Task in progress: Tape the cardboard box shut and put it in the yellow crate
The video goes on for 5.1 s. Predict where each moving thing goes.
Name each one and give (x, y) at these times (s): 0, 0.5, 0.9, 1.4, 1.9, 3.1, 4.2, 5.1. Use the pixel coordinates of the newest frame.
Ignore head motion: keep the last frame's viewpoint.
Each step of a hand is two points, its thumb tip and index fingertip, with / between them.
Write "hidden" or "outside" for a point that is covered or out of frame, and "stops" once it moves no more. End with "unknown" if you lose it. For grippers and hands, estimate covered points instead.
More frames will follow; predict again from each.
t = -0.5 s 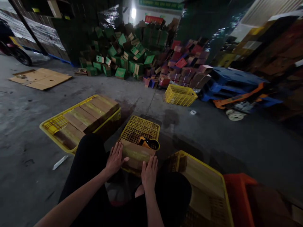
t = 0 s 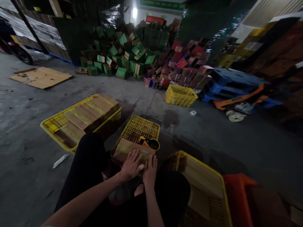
left hand: (142, 165)/(141, 155) (133, 173)/(135, 160) (120, 163)/(121, 152) (123, 162)/(121, 150) (134, 170)/(137, 159) (122, 161)/(122, 151) (120, 158)/(118, 148) (127, 155)/(123, 144)
right hand: (147, 162)/(151, 154) (146, 162)/(151, 155) (146, 162)/(151, 154) (142, 162)/(151, 155) (142, 162)/(151, 155) (142, 169)/(150, 163) (138, 161)/(146, 154) (137, 163)/(146, 155)

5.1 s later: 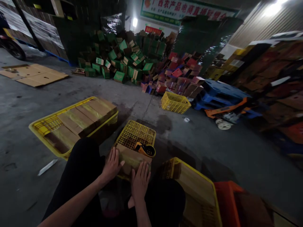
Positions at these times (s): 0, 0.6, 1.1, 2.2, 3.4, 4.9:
left hand: (123, 162)/(119, 150) (139, 176)/(141, 165) (134, 169)/(136, 159) (120, 159)/(122, 150) (125, 160)/(121, 149) (128, 158)/(127, 143)
right hand: (133, 170)/(142, 162) (139, 175)/(141, 163) (136, 171)/(142, 163) (119, 162)/(120, 153) (146, 168)/(151, 164) (145, 166)/(138, 163)

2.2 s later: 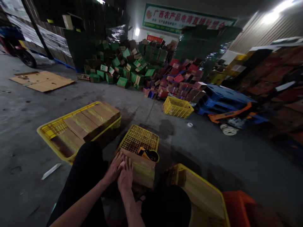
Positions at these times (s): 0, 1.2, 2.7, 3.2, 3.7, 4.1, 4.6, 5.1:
brown cardboard box: (136, 168) (136, 171) (131, 162) (137, 163) (146, 170) (147, 170) stops
left hand: (123, 164)/(125, 156) (128, 166)/(124, 154) (132, 163)/(131, 148) (143, 174)/(145, 159) (156, 198)/(160, 176) (162, 203)/(160, 176) (161, 203)/(159, 175) (162, 199)/(160, 174)
right hand: (122, 168)/(123, 158) (149, 175)/(154, 170) (149, 172)/(142, 169) unknown

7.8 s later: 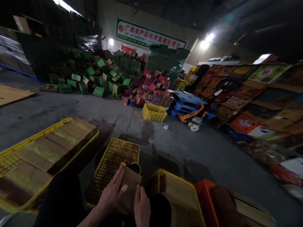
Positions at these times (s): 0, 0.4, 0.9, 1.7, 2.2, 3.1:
right hand: (139, 186)/(135, 188) (136, 191)/(133, 193) (133, 189)/(138, 179) (132, 186)/(140, 177) (136, 185)/(142, 179) (138, 185)/(139, 179)

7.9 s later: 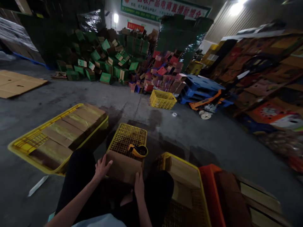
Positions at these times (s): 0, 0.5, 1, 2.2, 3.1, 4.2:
left hand: (109, 160)/(106, 155) (113, 165)/(107, 155) (129, 177)/(130, 167) (114, 163)/(111, 154) (113, 163)/(111, 153) (114, 167)/(112, 156)
right hand: (138, 172)/(140, 168) (130, 175)/(137, 167) (131, 178)/(135, 167) (124, 174)/(133, 166) (125, 173)/(130, 163) (128, 174)/(135, 165)

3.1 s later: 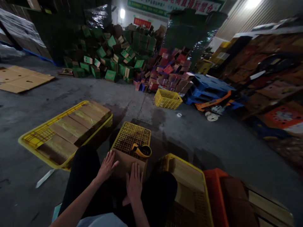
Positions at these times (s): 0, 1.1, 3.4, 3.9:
brown cardboard box: (127, 166) (127, 166) (124, 165) (137, 166)
left hand: (117, 163)/(115, 153) (118, 166)/(116, 155) (126, 182)/(124, 160) (148, 200)/(148, 170)

